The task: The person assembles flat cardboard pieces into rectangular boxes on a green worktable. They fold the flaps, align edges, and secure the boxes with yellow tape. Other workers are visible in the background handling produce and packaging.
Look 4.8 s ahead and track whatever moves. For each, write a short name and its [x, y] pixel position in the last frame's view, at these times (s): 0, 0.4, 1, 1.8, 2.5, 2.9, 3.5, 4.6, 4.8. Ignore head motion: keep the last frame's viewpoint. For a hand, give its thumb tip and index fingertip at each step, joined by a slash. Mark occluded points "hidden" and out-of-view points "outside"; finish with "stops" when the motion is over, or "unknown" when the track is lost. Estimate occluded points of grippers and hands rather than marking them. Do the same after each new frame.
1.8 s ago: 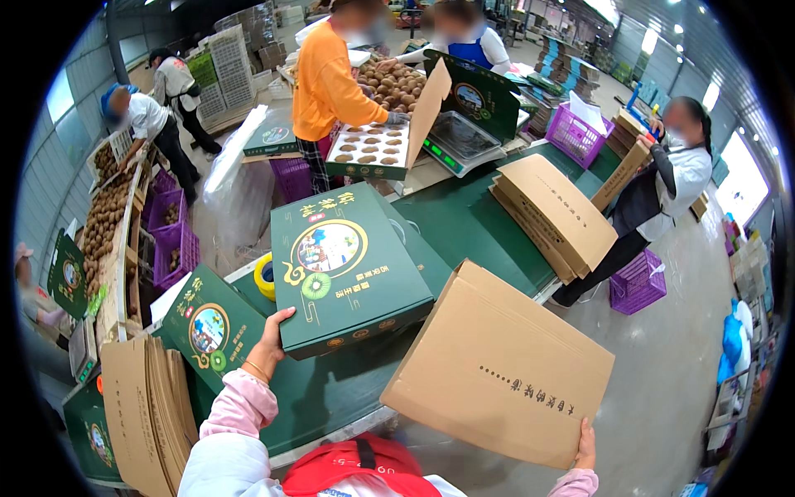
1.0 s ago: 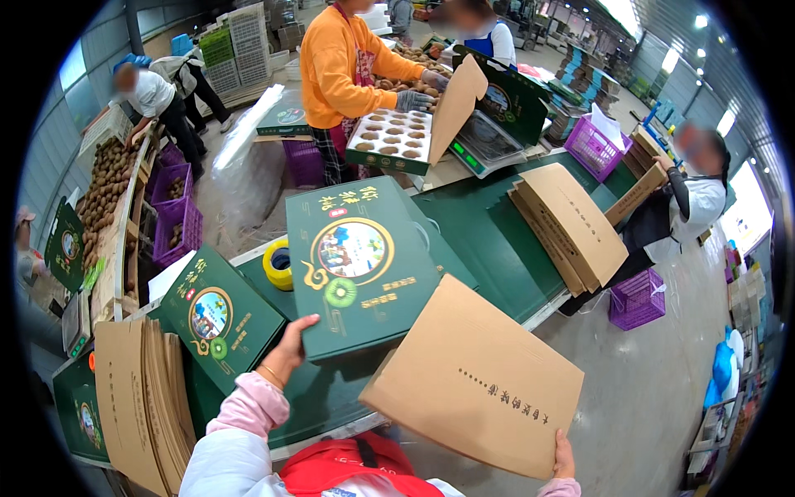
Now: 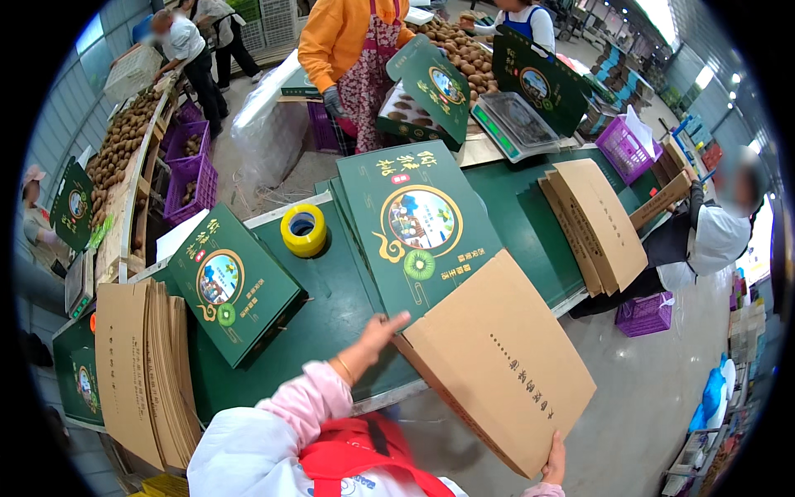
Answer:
green kiwi gift box: [420, 234] [421, 235] [420, 237] [419, 245] [453, 234] [488, 302] [426, 322] hidden hidden
brown cardboard outer carton: [501, 363] [499, 368] [493, 364] [482, 334] [471, 306] [460, 329] [391, 396] [493, 339] [527, 339]
left hand: [403, 310]/[397, 314] [400, 333]/[386, 321] [399, 347]/[383, 341] [382, 196]/[366, 181] [454, 266]/[466, 247] [439, 359]/[474, 347] [333, 370]/[315, 321] [360, 385]/[344, 321] [390, 367]/[372, 328]
right hand: [559, 432]/[547, 430] [559, 440]/[548, 437] [553, 448]/[542, 444] unknown

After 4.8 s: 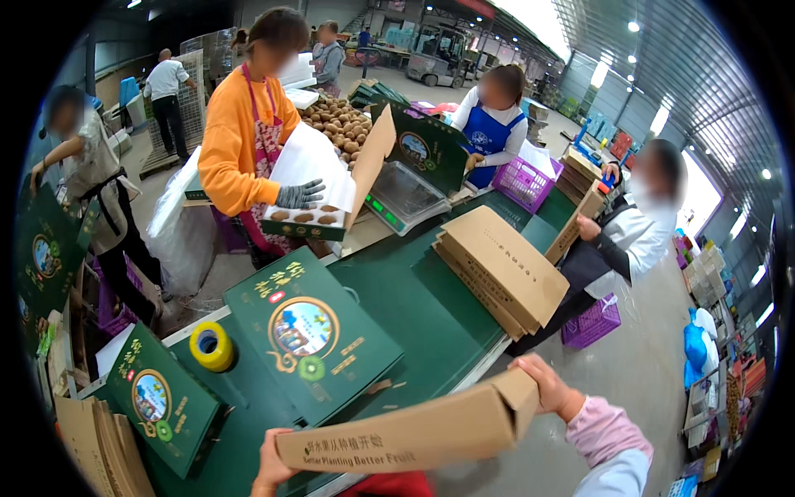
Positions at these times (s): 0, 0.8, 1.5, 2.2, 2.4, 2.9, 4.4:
brown cardboard outer carton: [410, 432] [507, 255] [501, 273] [479, 324] stops
left hand: [313, 464]/[286, 432] [494, 311]/[496, 287] unknown
right hand: [510, 409]/[515, 363] [551, 290]/[539, 294] [269, 456]/[261, 450] [178, 448]/[171, 446] [230, 457]/[217, 449] [206, 436]/[178, 423] [198, 486]/[188, 470]

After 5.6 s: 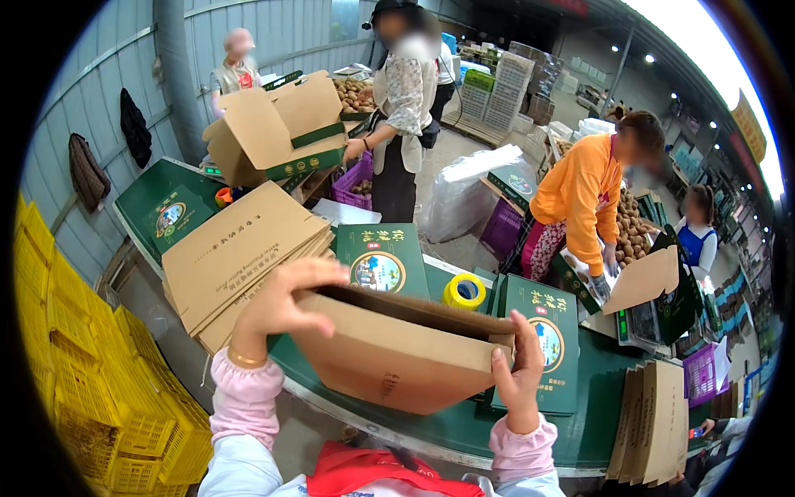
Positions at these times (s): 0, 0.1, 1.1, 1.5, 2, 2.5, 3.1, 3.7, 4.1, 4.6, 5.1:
green kiwi gift box: [542, 345] [542, 345] [542, 345] [559, 356] [565, 353] [565, 362] [574, 350] [580, 343] [579, 343] [565, 358] [557, 347]
brown cardboard outer carton: [404, 350] [397, 355] [569, 440] outside [526, 479] [531, 476] [537, 462] [543, 456] [531, 465] [514, 480] [534, 455]
left hand: [333, 333]/[343, 285] [326, 357]/[343, 304] [417, 347]/[419, 349] [482, 387]/[475, 388] [470, 374]/[467, 381] [484, 403]/[482, 412] [503, 409]/[500, 412] [508, 414]/[494, 410] [520, 358]/[510, 364] [493, 366]/[497, 365] [499, 351]/[502, 354]
right hand: [498, 354]/[513, 320] [495, 362]/[505, 330] outside/[629, 494] outside outside outside outside outside outside outside outside

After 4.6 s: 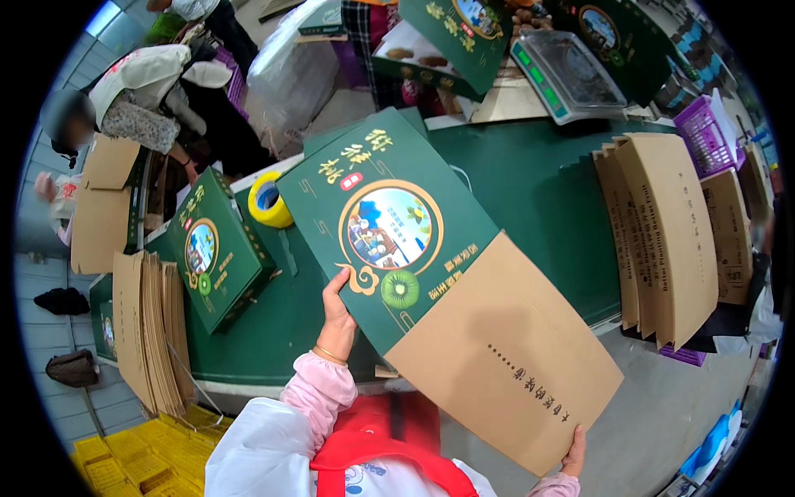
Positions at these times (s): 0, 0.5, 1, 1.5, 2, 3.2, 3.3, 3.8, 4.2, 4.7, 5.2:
green kiwi gift box: [390, 232] [382, 208] [379, 206] [381, 256] [413, 252] [556, 428] [495, 426] [481, 389] hidden hidden hidden
brown cardboard outer carton: [506, 352] [515, 313] [503, 311] [520, 329] [502, 319] outside outside outside outside [617, 320] [716, 221]
left hand: [348, 264]/[361, 255] [348, 238]/[364, 235] [378, 281]/[391, 279] [323, 185]/[303, 179] [409, 247]/[396, 232] [393, 439]/[452, 418] [361, 445]/[220, 399] [330, 398]/[332, 367] [369, 405]/[354, 378] [418, 322]/[408, 275] [714, 126]/[702, 73]
right hand: [582, 424]/[571, 417] [596, 381]/[590, 374] [580, 386]/[574, 377] [603, 394]/[590, 386] [582, 389]/[570, 381] [647, 388]/[649, 309] [659, 369]/[644, 283] [648, 333]/[667, 274] [503, 394]/[521, 303] [645, 346]/[692, 269] [724, 338]/[714, 320]

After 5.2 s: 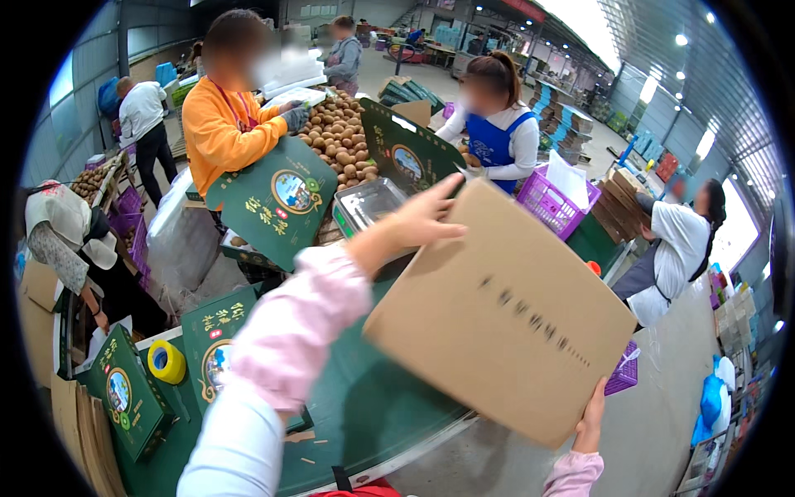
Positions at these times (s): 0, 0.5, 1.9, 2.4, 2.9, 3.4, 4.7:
brown cardboard outer carton: [503, 311] [252, 461] stops
brown cardboard outer carton: [68, 429] [68, 429] [115, 480] [118, 479] [111, 488] stops
left hand: [467, 231]/[462, 179] [244, 423]/[226, 406] outside unknown
right hand: [603, 379]/[586, 369] [556, 378]/[561, 365] [151, 454]/[151, 455] [156, 485]/[128, 466] [125, 439]/[99, 421] [135, 460]/[114, 445] outside/[124, 493]

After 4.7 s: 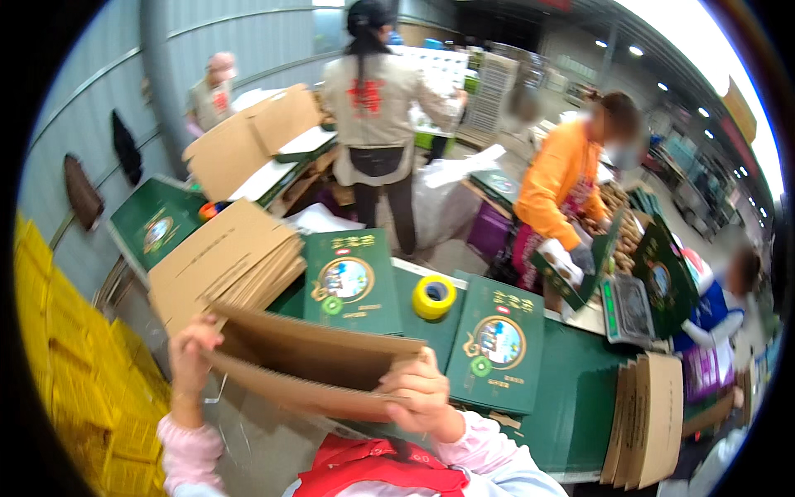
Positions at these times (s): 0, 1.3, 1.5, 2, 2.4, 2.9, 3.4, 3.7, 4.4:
green kiwi gift box: [497, 344] [497, 344] [497, 344] [497, 344] [510, 345] [525, 346] [542, 343] [549, 341] [553, 350]
brown cardboard outer carton: [311, 367] [321, 359] [315, 356] [549, 423] [519, 490] [525, 471] [533, 462] [531, 461] [503, 492]
left hand: [199, 349]/[213, 340] [269, 326]/[270, 333] [275, 345]/[269, 317] [364, 359]/[367, 361] [451, 378]/[432, 379] [449, 355]/[428, 357] [462, 345]/[453, 364] [478, 358]/[477, 364] [430, 355]/[439, 360]
right hand: [382, 402]/[387, 395] [342, 376]/[321, 330] [344, 371]/[321, 327] [613, 496]/[609, 488] outside outside outside outside outside

